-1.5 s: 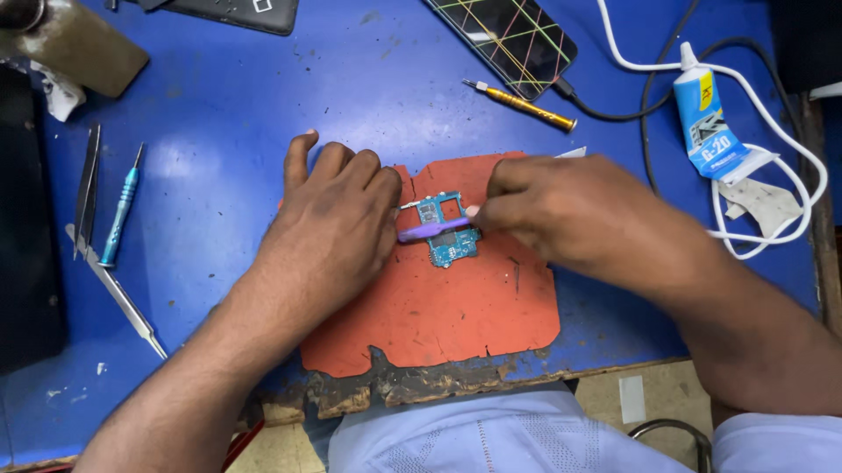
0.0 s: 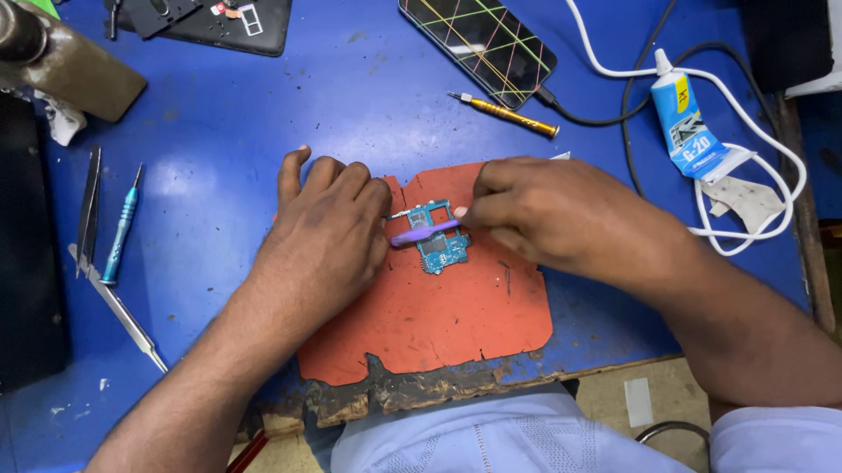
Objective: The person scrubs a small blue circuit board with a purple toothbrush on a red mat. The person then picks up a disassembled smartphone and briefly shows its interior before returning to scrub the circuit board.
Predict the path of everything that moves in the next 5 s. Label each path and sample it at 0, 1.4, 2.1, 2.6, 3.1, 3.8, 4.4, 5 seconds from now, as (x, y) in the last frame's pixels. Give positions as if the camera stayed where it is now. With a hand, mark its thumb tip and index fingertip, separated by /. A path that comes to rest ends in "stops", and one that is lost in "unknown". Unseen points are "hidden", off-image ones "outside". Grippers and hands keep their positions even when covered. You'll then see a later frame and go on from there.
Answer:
purple toothbrush: (430, 230) (450, 225) (455, 221) (455, 239) (459, 251) (450, 255) (453, 260) (440, 239)
right hand: (509, 232)/(482, 218) (511, 232)/(486, 220) (520, 226)/(492, 218) (521, 243)/(476, 222) (528, 250)/(487, 232) (522, 255)/(492, 239) (526, 255)/(501, 242) (514, 251)/(482, 233)

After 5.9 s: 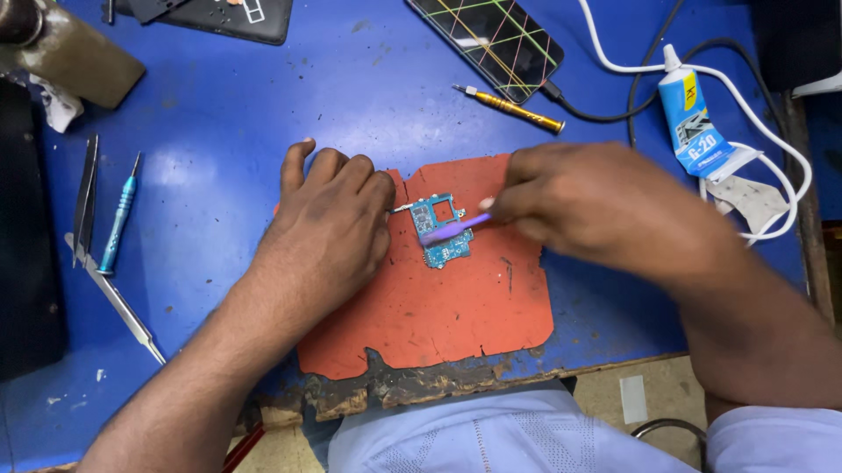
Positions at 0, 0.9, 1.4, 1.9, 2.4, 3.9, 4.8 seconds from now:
purple toothbrush: (458, 227) (444, 215) (438, 208) (431, 209) (451, 201) (459, 220) (457, 228)
right hand: (508, 234)/(478, 213) (501, 219)/(474, 205) (502, 217)/(476, 200) (500, 220)/(485, 208) (511, 205)/(493, 197) (514, 226)/(485, 211) (517, 235)/(500, 222)

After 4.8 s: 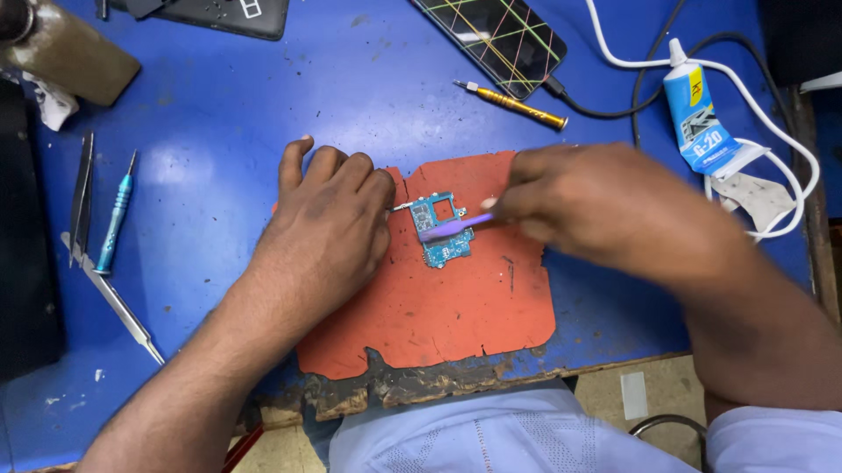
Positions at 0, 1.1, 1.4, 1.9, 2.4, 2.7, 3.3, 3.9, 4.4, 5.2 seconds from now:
purple toothbrush: (458, 226) (465, 232) (462, 239) (448, 227) (427, 218) (430, 208) (430, 216) (436, 220) (450, 206) (434, 225)
right hand: (519, 233)/(502, 220) (522, 236)/(493, 218) (521, 242)/(490, 227) (509, 231)/(487, 219) (507, 224)/(479, 210) (509, 217)/(483, 200) (511, 224)/(487, 211) (508, 222)/(485, 212) (514, 215)/(489, 202) (508, 230)/(486, 214)

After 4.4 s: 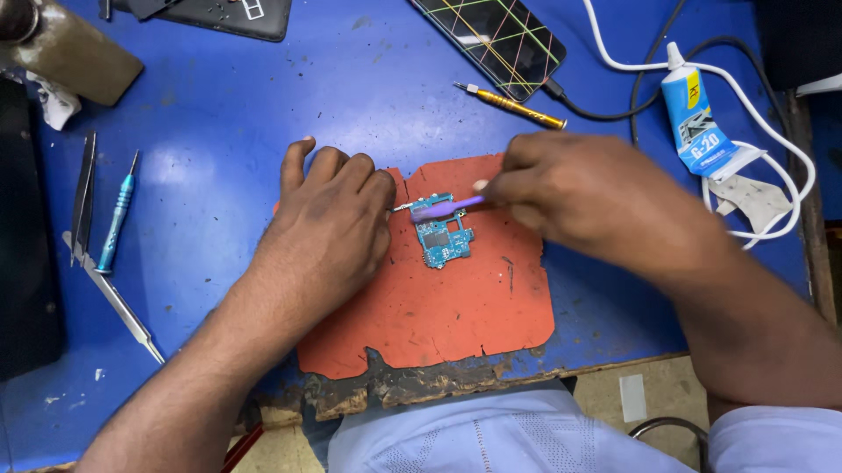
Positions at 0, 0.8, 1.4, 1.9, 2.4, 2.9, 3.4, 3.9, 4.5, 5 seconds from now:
purple toothbrush: (450, 208) (434, 226) (437, 229) (466, 223) (441, 246) (460, 233) (461, 243) (455, 242) (457, 219) (452, 222)
right hand: (514, 216)/(489, 203) (508, 231)/(486, 215) (505, 236)/(484, 219) (513, 232)/(490, 216) (508, 245)/(474, 226) (522, 232)/(493, 211) (524, 241)/(482, 223) (522, 237)/(488, 222) (514, 227)/(499, 217) (508, 230)/(486, 219)

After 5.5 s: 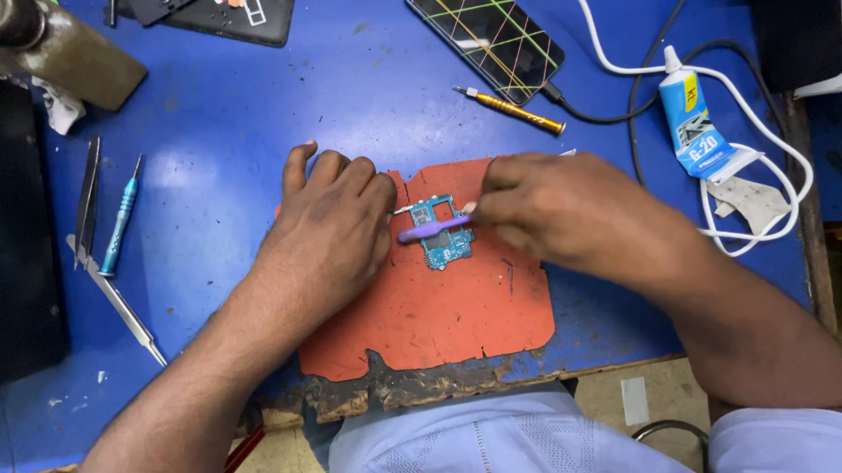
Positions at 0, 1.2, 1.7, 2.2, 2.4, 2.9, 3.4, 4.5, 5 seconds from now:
purple toothbrush: (438, 227) (468, 229) (456, 249) (456, 241) (466, 240) (450, 244) (472, 236) (452, 251) (482, 238)
right hand: (509, 231)/(489, 218) (518, 228)/(503, 218) (513, 246)/(483, 228) (516, 244)/(487, 225) (520, 239)/(501, 227) (522, 244)/(492, 232) (523, 233)/(499, 219) (519, 251)/(495, 232) (524, 240)/(507, 218)

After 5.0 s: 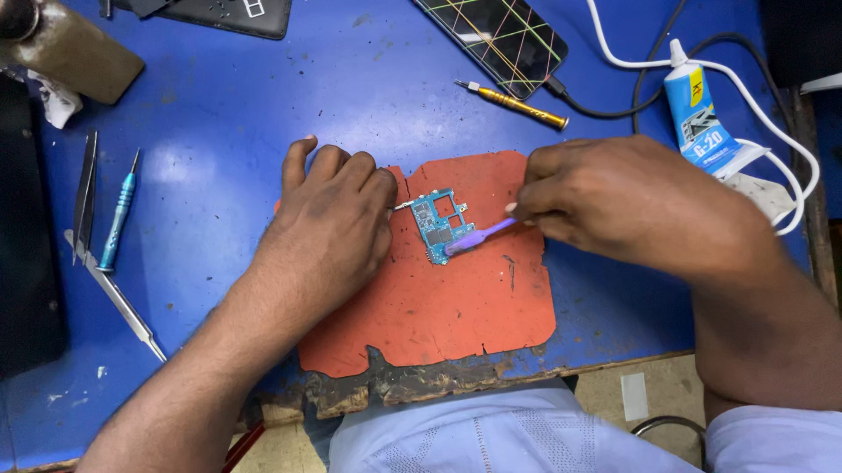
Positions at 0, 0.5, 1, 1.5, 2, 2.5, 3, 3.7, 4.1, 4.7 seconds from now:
purple toothbrush: (483, 234) (457, 241) (451, 211) (440, 205) (439, 209) (448, 204) (439, 224) (451, 239) (468, 225) (466, 234)
right hand: (526, 236)/(508, 214) (522, 238)/(497, 220) (502, 214)/(486, 199) (499, 209)/(486, 199) (500, 216)/(482, 199) (506, 210)/(483, 197) (521, 234)/(494, 212) (520, 241)/(500, 226) (521, 230)/(498, 218) (526, 238)/(495, 220)

